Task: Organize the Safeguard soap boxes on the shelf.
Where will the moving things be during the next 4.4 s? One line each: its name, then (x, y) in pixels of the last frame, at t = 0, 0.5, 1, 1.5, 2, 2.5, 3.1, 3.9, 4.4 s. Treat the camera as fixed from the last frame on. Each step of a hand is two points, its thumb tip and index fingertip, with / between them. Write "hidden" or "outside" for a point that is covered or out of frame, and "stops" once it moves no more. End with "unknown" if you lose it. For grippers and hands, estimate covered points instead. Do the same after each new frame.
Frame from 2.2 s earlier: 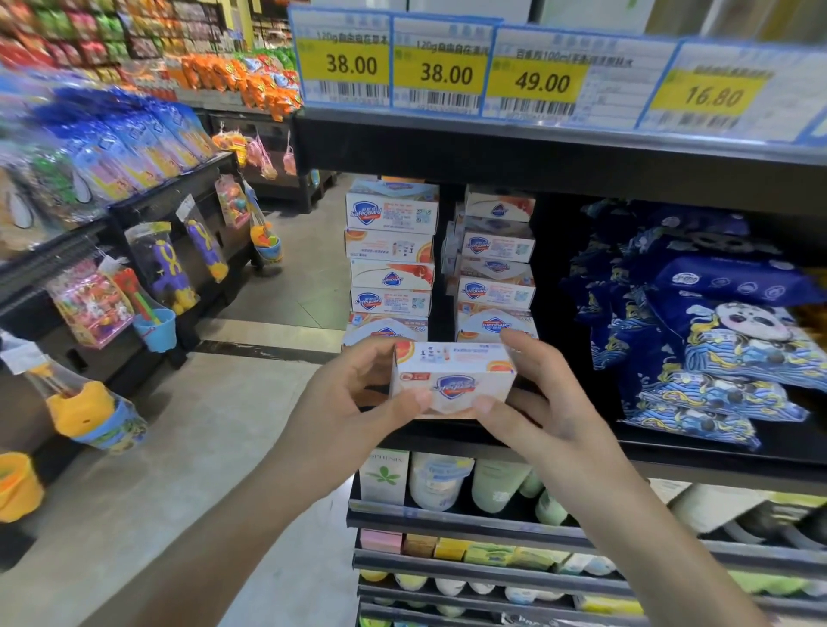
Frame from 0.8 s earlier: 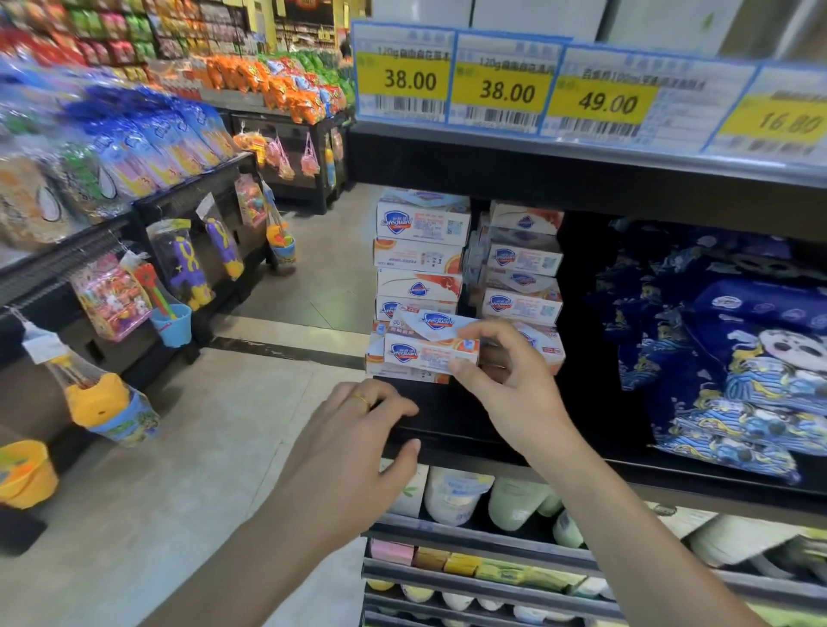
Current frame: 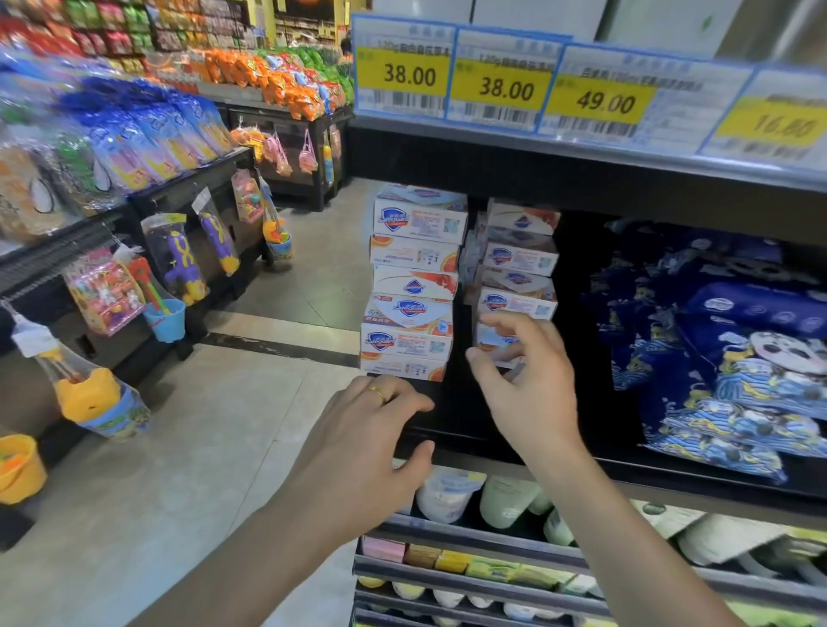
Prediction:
white and orange Safeguard soap box: (495, 339) (531, 359) (555, 388) (555, 413) (552, 405) (547, 428) (511, 430) (505, 408) (512, 412)
left hand: (435, 433)/(439, 392) (455, 432)/(456, 394) (457, 432)/(450, 370) (456, 396)/(450, 353) (420, 398)/(444, 337) (461, 426)/(478, 370) (455, 403)/(453, 374) (418, 372)/(437, 373) (452, 425)/(465, 365)
right hand: (474, 351)/(484, 315) (520, 394)/(525, 356) (535, 412)/(546, 386) (509, 447)/(520, 399) (542, 439)/(539, 388) (549, 418)/(525, 381) (527, 447)/(543, 360) (520, 452)/(519, 402) (542, 419)/(512, 389)

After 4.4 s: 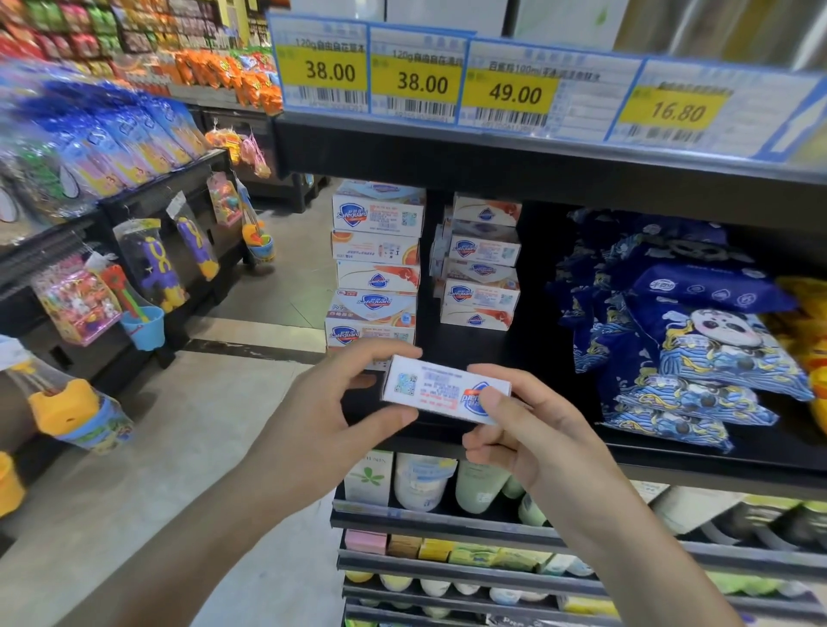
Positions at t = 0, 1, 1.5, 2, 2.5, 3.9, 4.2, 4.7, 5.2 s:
white and orange Safeguard soap box: (446, 390) (419, 378) (411, 354) (386, 299) (379, 297) stops
white and orange Safeguard soap box: (482, 287) (482, 287) (482, 287) (482, 287) (482, 287) (490, 349) (461, 389) (451, 381) (467, 387)
left hand: (410, 412)/(420, 353) (392, 369)/(393, 344) (330, 334)/(358, 341) (387, 427)/(397, 387) (411, 419)/(420, 380) (430, 413)/(414, 353) (425, 382)/(421, 348) (405, 375)/(409, 339) (412, 408)/(436, 328)
right hand: (490, 400)/(467, 374) (451, 431)/(458, 354) (440, 393)/(447, 347) (409, 316)/(417, 285) (421, 304)/(440, 281) (497, 389)/(511, 347) (471, 434)/(486, 378) (484, 435)/(482, 400) (503, 393)/(496, 367)

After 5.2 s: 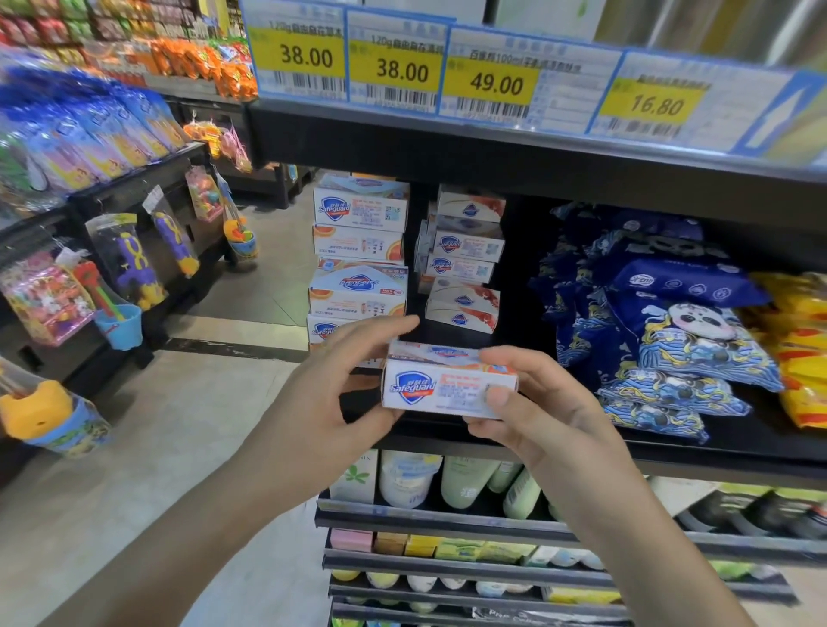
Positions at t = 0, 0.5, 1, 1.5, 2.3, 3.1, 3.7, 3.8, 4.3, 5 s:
white and orange Safeguard soap box: (450, 383) (455, 380) (437, 371) (428, 377) (443, 383) (422, 377) (425, 298) (411, 276) (363, 261) (359, 261)
left hand: (395, 405)/(419, 324) (411, 407)/(423, 351) (404, 374)/(408, 338) (393, 358)/(406, 352) (405, 404)/(417, 337) (392, 382)/(390, 348) (376, 392)/(384, 362) (394, 432)/(400, 385) (399, 428)/(400, 379) (411, 425)/(409, 379)
right hand: (486, 388)/(479, 362) (504, 386)/(484, 351) (483, 412)/(500, 337) (465, 431)/(459, 389) (497, 387)/(469, 369) (452, 432)/(472, 358) (461, 331)/(468, 290) (445, 301)/(451, 261) (394, 274)/(400, 238) (459, 339)/(478, 286)

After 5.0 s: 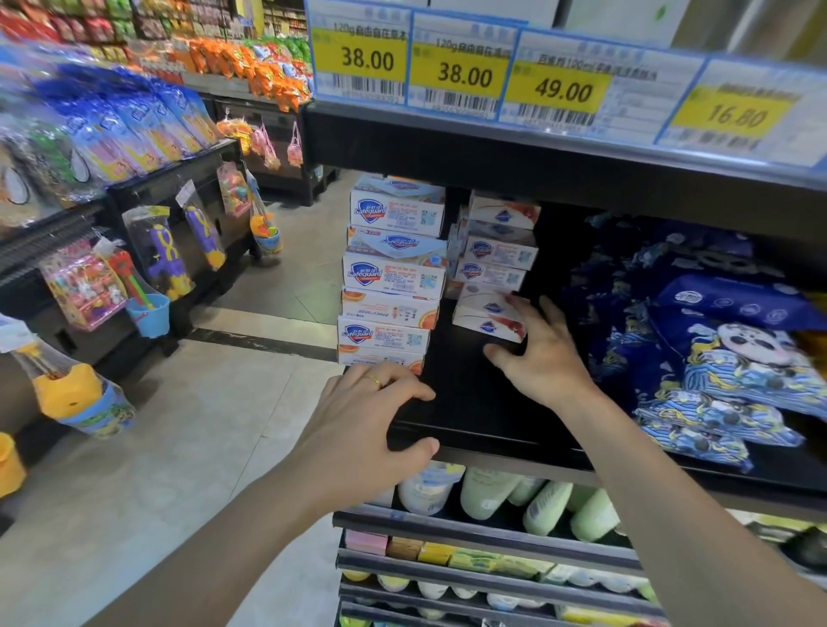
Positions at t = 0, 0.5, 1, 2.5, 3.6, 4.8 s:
white and red Safeguard soap box: (490, 314) (496, 329) (490, 371) (473, 395) (455, 377) (448, 378)
left hand: (438, 433)/(437, 386) (438, 437)/(438, 389) (430, 353)/(418, 341) (441, 416)/(450, 356) (425, 359)/(431, 350) (431, 400)/(425, 352)
right hand: (488, 346)/(509, 293) (509, 355)/(516, 326) (511, 433)/(525, 387) (518, 402)/(511, 360) (487, 435)/(479, 378) (510, 411)/(526, 337)

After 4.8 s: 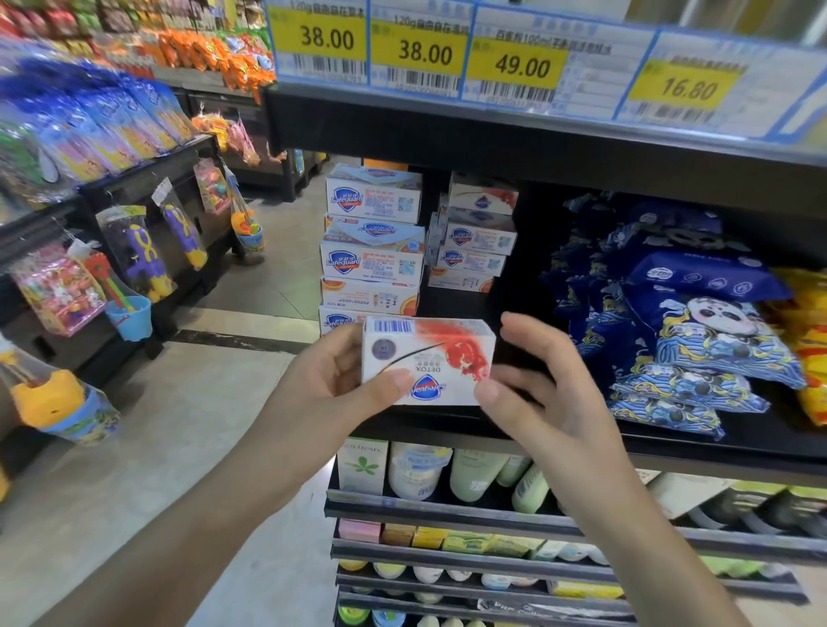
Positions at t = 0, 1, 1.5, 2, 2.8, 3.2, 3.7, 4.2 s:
white and red Safeguard soap box: (428, 361) (440, 239) (376, 223) stops
white and orange Safeguard soap box: (479, 234) (479, 234) (479, 234) (479, 234) (479, 234) (512, 315) (478, 390) (459, 404)
left hand: (411, 382)/(405, 338) (405, 421)/(408, 380) (400, 419)/(407, 372) (423, 406)/(428, 378) (423, 407)/(426, 381) (414, 357)/(420, 366) (423, 392)/(422, 351) (415, 405)/(415, 350)
right hand: (487, 389)/(502, 317) (468, 270)/(474, 224) (404, 236)/(401, 201) (498, 262)/(511, 230) (492, 244)/(483, 207) (499, 344)/(502, 292) (478, 438)/(515, 348) (473, 450)/(480, 403)

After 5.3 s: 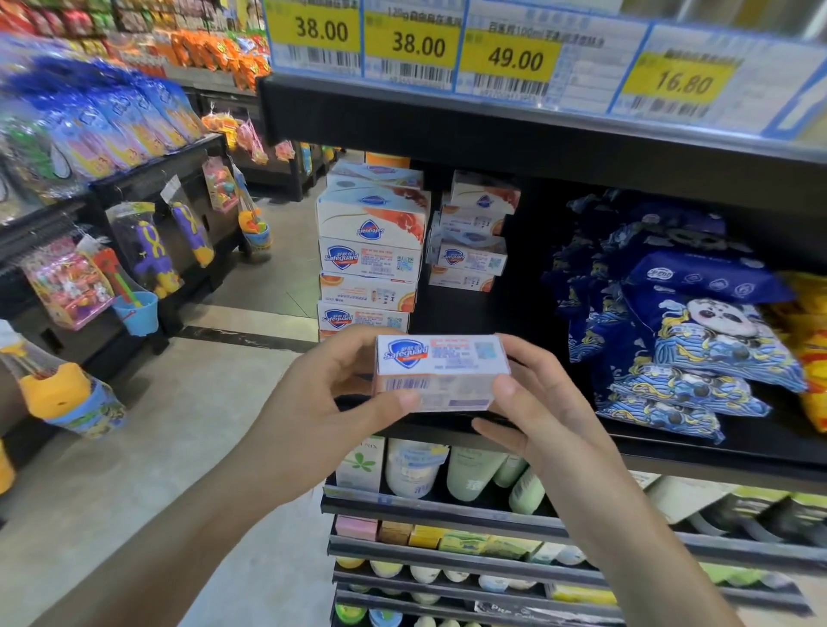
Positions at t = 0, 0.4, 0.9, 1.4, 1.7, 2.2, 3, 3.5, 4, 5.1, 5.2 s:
white and orange Safeguard soap box: (442, 371) (433, 374) (430, 374) (447, 371) (441, 376) (425, 375) (383, 378) (358, 369) (361, 360) stops
white and orange Safeguard soap box: (472, 253) (472, 253) (472, 253) (472, 253) (472, 253) (472, 253) (472, 253) (472, 253) (475, 253) (487, 296) (491, 308)
left hand: (415, 402)/(414, 348) (407, 377)/(413, 353) (405, 360)/(415, 357) (393, 406)/(404, 325) (404, 403)/(411, 349) (408, 385)/(399, 341) (309, 384)/(321, 356) (349, 406)/(365, 374) (418, 423)/(434, 399) (414, 427)/(437, 409) (426, 412)/(434, 379)
right hand: (497, 387)/(488, 339) (453, 427)/(472, 332) (456, 428)/(462, 368) (478, 376)/(471, 356) (490, 373)/(459, 368) (443, 422)/(472, 331) (407, 403)/(407, 366) (397, 383)/(421, 360) (484, 280)/(494, 228) (499, 330)/(505, 279) (500, 346)/(509, 292)

